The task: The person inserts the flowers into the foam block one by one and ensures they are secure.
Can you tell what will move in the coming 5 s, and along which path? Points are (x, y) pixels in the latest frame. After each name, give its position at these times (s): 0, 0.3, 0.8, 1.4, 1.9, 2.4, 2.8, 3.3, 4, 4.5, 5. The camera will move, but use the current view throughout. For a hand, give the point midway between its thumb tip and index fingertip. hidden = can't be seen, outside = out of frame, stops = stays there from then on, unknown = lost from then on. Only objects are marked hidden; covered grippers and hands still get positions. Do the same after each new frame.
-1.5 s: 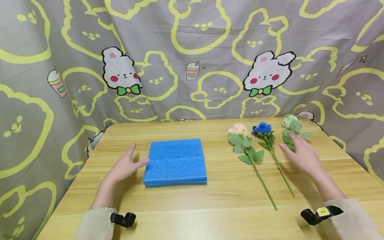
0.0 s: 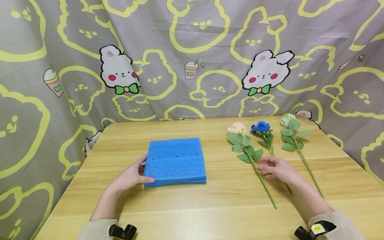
peach rose: (249, 155) (249, 155) (249, 155) (247, 154) (245, 149) (243, 140) (237, 129) (231, 120) (212, 104) (191, 102) (171, 105)
right hand: (260, 165) (259, 170) (257, 175) (257, 174) (255, 170) (250, 163) (242, 160) (232, 152) (211, 140) (190, 138) (170, 141)

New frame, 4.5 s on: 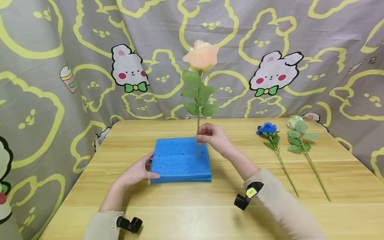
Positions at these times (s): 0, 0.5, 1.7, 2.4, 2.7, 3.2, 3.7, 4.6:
peach rose: (199, 101) (179, 104) (157, 110) (156, 113) (154, 114) (153, 117) stops
right hand: (197, 136) (177, 138) (156, 139) (156, 141) (155, 142) (155, 144) (156, 148) (157, 148)

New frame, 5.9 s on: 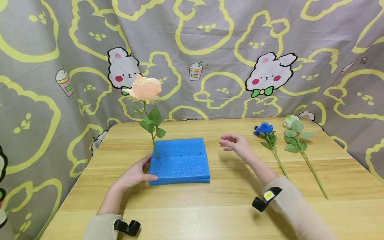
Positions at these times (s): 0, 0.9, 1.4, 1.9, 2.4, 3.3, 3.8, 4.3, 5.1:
blue rose: (275, 153) (275, 153) (275, 153) (275, 153) (274, 153) (271, 144) (271, 138) (269, 134) (256, 125)
right hand: (222, 139) (283, 147) (284, 157) (281, 160) (280, 160) (276, 157) (274, 153) (271, 148) (255, 145)

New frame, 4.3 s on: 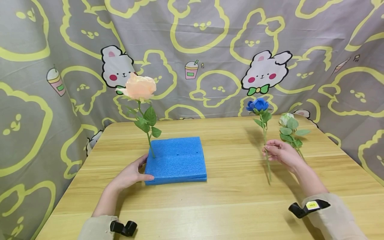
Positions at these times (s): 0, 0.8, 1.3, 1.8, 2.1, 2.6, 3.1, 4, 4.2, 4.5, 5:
blue rose: (265, 133) (252, 124) (242, 113) (225, 110) (215, 109) (199, 106) (185, 109) (182, 112) (180, 114) (177, 116) (174, 121)
right hand: (267, 147) (251, 143) (238, 136) (222, 135) (212, 135) (194, 133) (180, 134) (177, 136) (176, 138) (175, 141) (175, 145)

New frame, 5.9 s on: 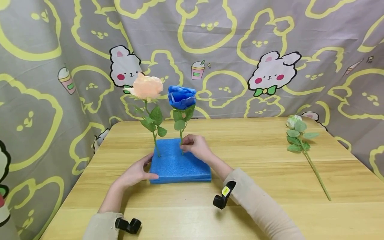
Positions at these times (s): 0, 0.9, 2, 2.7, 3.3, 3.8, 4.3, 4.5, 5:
pale green rose: (304, 150) (304, 150) (304, 150) (304, 150) (307, 152) (307, 152) (307, 143) (305, 137) (289, 120)
right hand: (180, 147) (203, 141) (315, 144) (319, 156) (313, 160) (310, 160) (307, 155) (307, 151) (290, 141)

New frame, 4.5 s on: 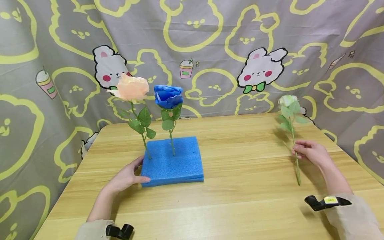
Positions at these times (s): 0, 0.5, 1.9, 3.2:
pale green rose: (293, 132) (277, 117) (206, 95) hidden
right hand: (295, 145) (279, 137) (199, 128) unknown

